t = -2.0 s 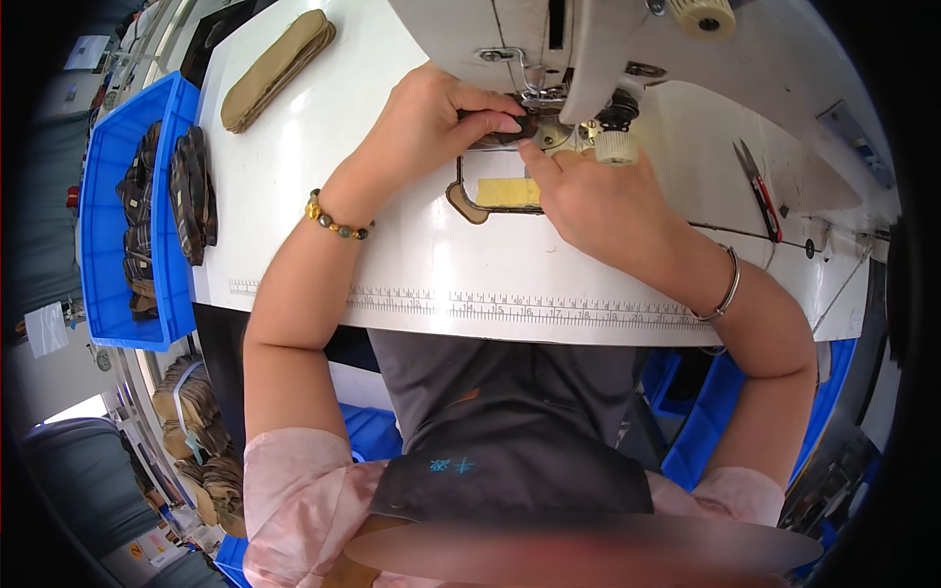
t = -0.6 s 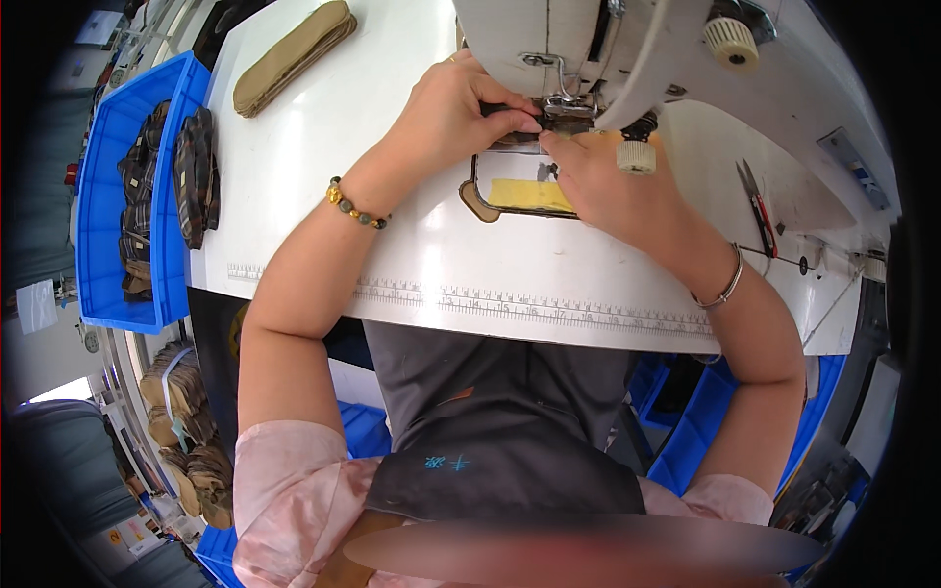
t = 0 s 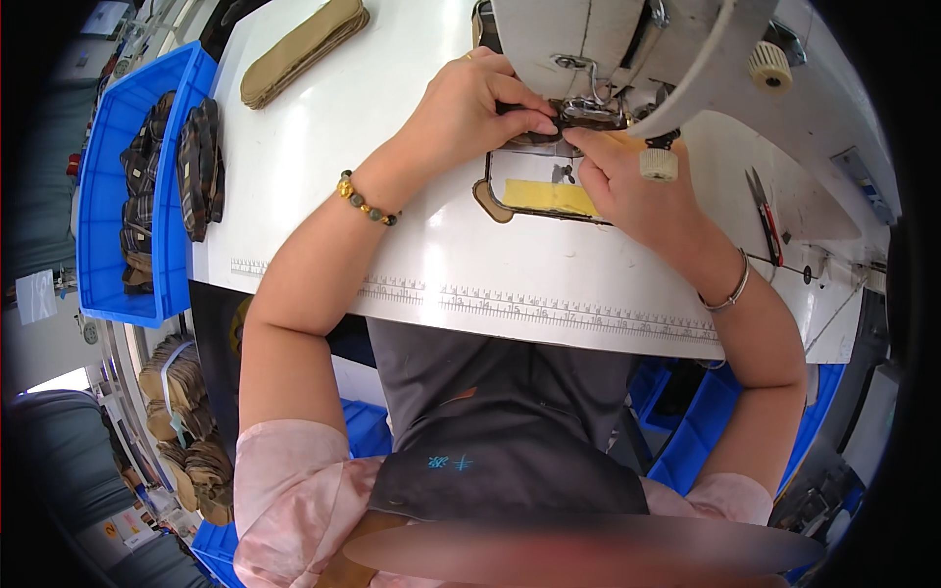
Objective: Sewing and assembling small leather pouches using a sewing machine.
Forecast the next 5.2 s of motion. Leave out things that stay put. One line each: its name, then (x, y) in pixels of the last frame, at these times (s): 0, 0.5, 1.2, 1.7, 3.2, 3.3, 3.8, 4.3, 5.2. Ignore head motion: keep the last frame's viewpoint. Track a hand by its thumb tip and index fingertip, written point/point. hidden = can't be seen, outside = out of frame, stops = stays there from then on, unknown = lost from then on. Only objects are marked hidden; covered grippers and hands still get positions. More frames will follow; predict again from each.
dark plaid zippered pouch with tan lining: (520, 110) (520, 111) (515, 112) (518, 110) (515, 111) (513, 111) (498, 105) (474, 98) (468, 112)
left hand: (542, 130)/(546, 114) (541, 127)/(540, 110) (543, 122)/(542, 106) (544, 126)/(544, 112) (545, 123)/(539, 110) (546, 124)/(537, 112) (543, 124)/(534, 107) (541, 127)/(526, 114) (538, 129)/(526, 113)
right hand: (589, 156)/(572, 138) (583, 161)/(566, 136) (571, 187)/(549, 148) (578, 190)/(557, 152) (582, 177)/(566, 149) (581, 177)/(569, 155) (577, 173)/(580, 173) (579, 178)/(583, 180) (559, 216)/(564, 206)

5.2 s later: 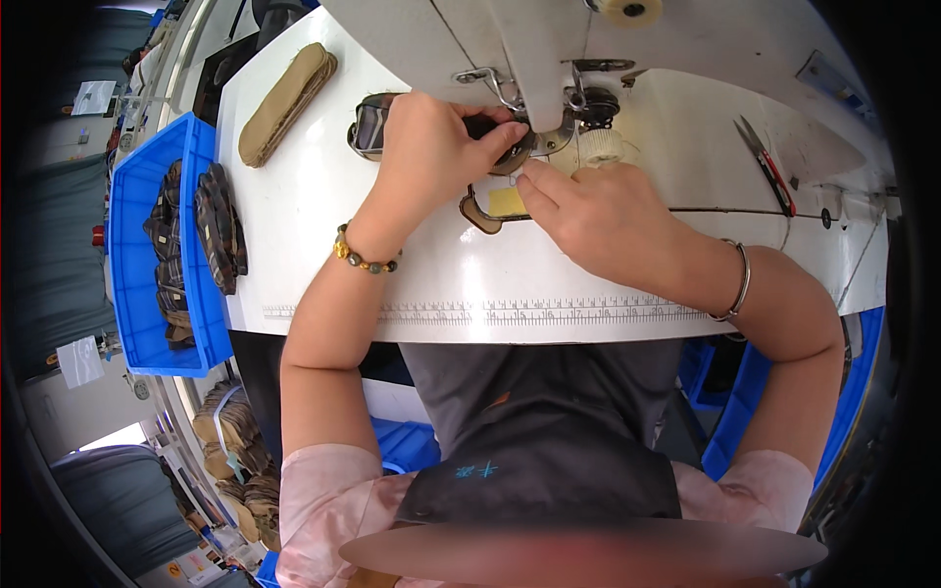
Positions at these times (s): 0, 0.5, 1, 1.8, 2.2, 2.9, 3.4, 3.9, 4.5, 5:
dark plaid zippered pouch with tan lining: (444, 132) (442, 134) (447, 135) (449, 140) (444, 144) (453, 146) (453, 149) (452, 150) (441, 151) (443, 151)
left hand: (515, 133)/(500, 119) (513, 125)/(495, 106) (507, 123)/(495, 94) (506, 133)/(496, 106) (514, 138)/(495, 117) (496, 161)/(493, 124) (481, 128)/(474, 123) (480, 133)/(480, 123) (488, 153)/(520, 139) (490, 151)/(520, 135)
right hand: (554, 214)/(556, 203) (553, 211)/(541, 185) (542, 211)/(513, 184) (551, 214)/(547, 201) (547, 218)/(543, 199) (548, 212)/(549, 197) (548, 213)/(542, 184) (545, 211)/(546, 197) (552, 206)/(554, 196) (553, 205)/(554, 193)

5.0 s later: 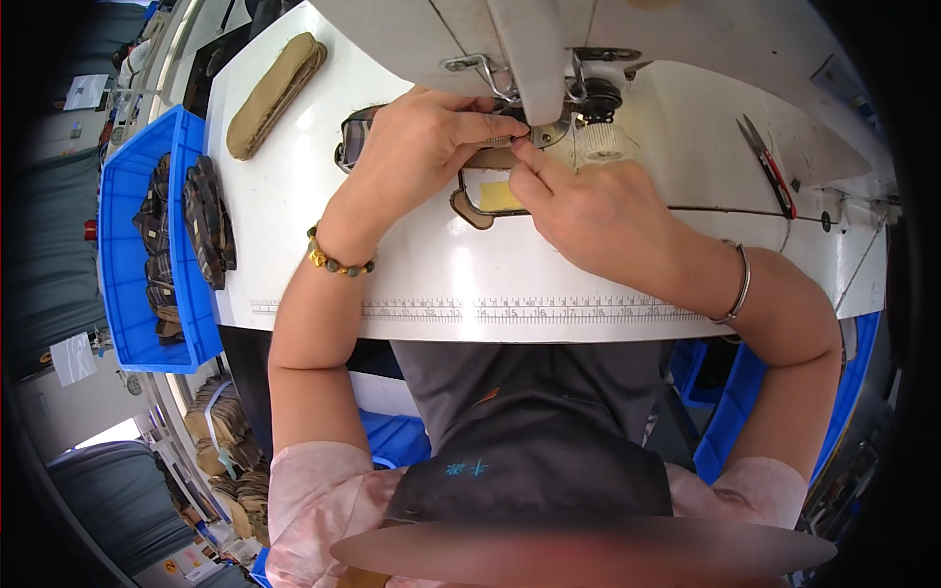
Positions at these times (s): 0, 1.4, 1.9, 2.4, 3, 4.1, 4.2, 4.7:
dark plaid zippered pouch with tan lining: (434, 143) (467, 172) (459, 170) (460, 167) (459, 164) (470, 185) (471, 187) (469, 196)
left hand: (483, 143)/(515, 127) (470, 143)/(485, 139) (488, 159)/(508, 138) (474, 168)/(517, 146) (482, 154)/(515, 133) (494, 146)/(508, 124) (493, 148)/(507, 124) (497, 160)/(515, 135)
right hand: (548, 199)/(549, 187) (528, 235)/(498, 224) (551, 195)/(553, 190) (548, 217)/(532, 188) (549, 198)/(539, 180) (547, 189)/(544, 176) (547, 188)/(544, 175) (556, 190)/(544, 176)

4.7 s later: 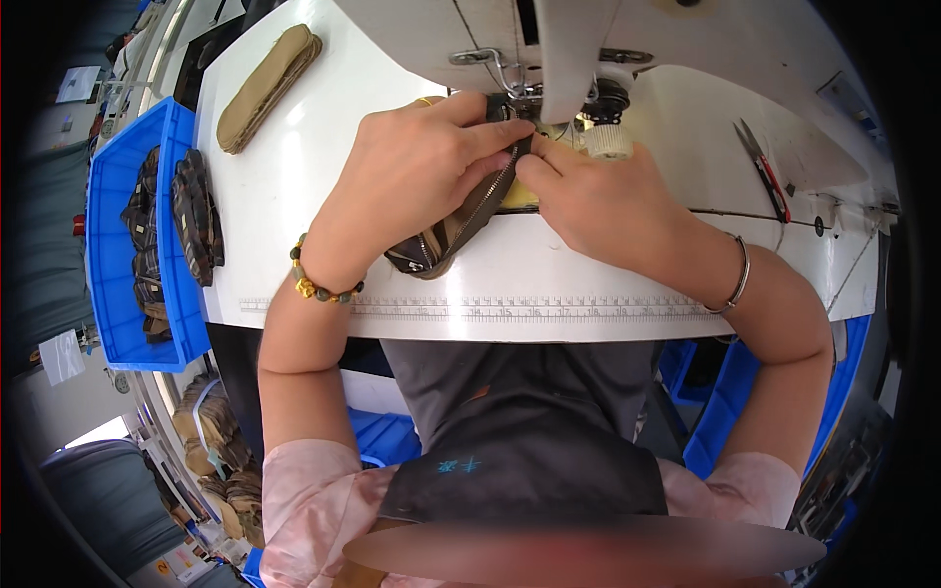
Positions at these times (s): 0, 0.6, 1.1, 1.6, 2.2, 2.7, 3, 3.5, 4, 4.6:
dark plaid zippered pouch with tan lining: (463, 194) (461, 183) (463, 195) (477, 199) (494, 202) (480, 201) (486, 197) (481, 192) stops
left hand: (493, 158)/(511, 133) (465, 151)/(504, 130) (483, 154)/(509, 129) (481, 151)/(503, 128) (494, 151)/(513, 134) (455, 170)/(476, 141) (486, 211)/(508, 188) (491, 200)/(497, 196) (478, 175)/(511, 146) (479, 172)/(500, 151)
right hand: (552, 189)/(540, 175) (548, 196)/(539, 184) (546, 197)/(547, 187) (545, 203)/(543, 194) (549, 202)/(547, 198) (537, 239)/(519, 206) (551, 256)/(533, 224) (539, 244)/(542, 235) (539, 207)/(545, 204) (533, 257)/(536, 241)

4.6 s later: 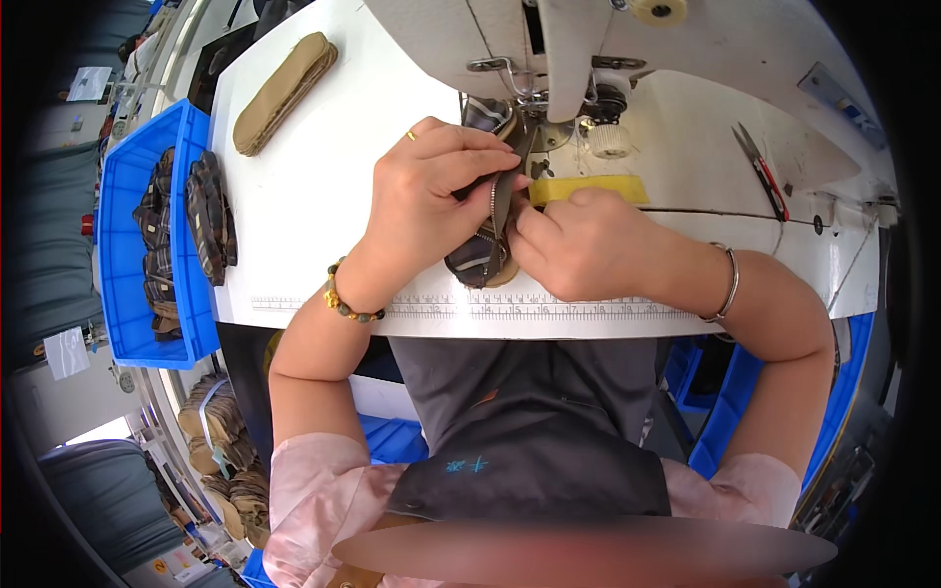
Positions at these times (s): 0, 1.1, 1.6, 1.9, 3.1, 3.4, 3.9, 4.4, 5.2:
dark plaid zippered pouch with tan lining: (491, 188) (506, 180) (506, 146) (509, 146) (481, 121) stops
left hand: (490, 176)/(510, 155) (511, 216)/(542, 186) (514, 161)/(528, 145) (517, 189)/(532, 176) (476, 149)/(511, 130) (496, 171)/(509, 162) (488, 156)/(505, 145) (515, 179)/(524, 149) (500, 170)/(509, 150)
right hand: (541, 257)/(543, 242) (570, 277)/(567, 250) (567, 231)/(559, 196) (566, 262)/(551, 216) (549, 154)/(543, 134) (547, 155)/(546, 145) (538, 164)/(551, 163) (541, 168)/(552, 167) (552, 192)/(555, 184)

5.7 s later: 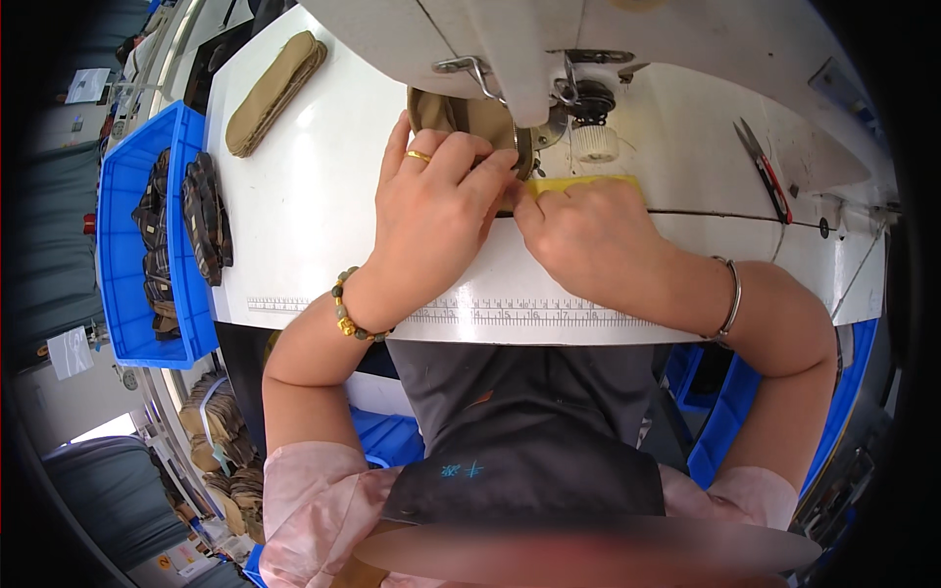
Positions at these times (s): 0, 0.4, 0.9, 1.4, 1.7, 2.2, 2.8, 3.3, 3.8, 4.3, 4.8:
dark plaid zippered pouch with tan lining: (468, 126) (476, 122) (472, 120) (453, 106) (449, 107) (442, 112) (436, 115) (438, 114) (441, 113) (434, 140) (435, 119)
left hand: (496, 186)/(505, 166) (503, 183)/(520, 165) (491, 192)/(523, 166) (502, 168)/(511, 141) (506, 165)/(511, 140) (496, 156)/(512, 119) (481, 166)/(506, 127) (490, 166)/(515, 121) (481, 149)/(503, 107) (495, 135)/(496, 118) (491, 128)/(465, 110)
right hand: (544, 230)/(543, 210) (544, 226)/(545, 212) (548, 217)/(549, 206) (547, 186)/(549, 181) (552, 184)/(552, 181) (559, 184)/(557, 180) (556, 180)/(554, 173) (560, 177)/(560, 175) (563, 173)/(562, 169) (563, 183)/(563, 183) (554, 178)/(547, 164)

